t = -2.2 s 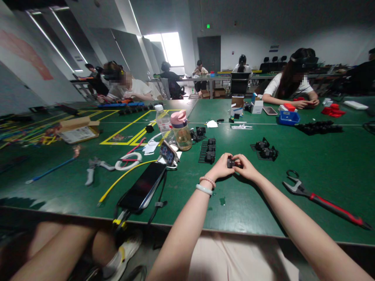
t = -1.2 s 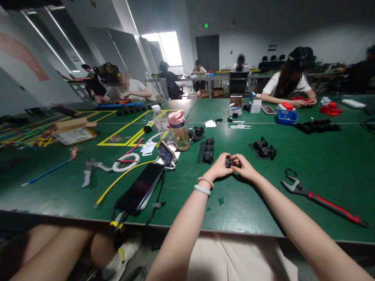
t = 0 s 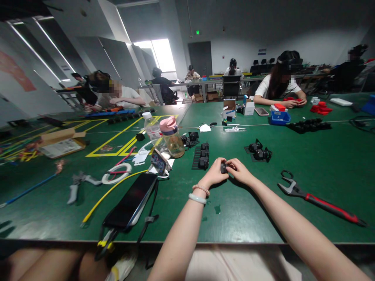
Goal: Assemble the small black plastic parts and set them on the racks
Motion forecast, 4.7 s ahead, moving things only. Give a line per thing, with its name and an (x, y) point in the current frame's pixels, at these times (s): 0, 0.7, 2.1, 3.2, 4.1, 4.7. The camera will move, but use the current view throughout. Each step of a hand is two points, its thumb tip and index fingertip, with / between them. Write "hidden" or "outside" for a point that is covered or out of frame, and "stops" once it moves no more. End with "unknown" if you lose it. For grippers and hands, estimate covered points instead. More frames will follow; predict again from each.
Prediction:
right hand: (228, 169)/(225, 165) (231, 174)/(226, 165) (229, 172)/(226, 166) (229, 172)/(226, 164) (232, 176)/(227, 166) (232, 175)/(227, 166)

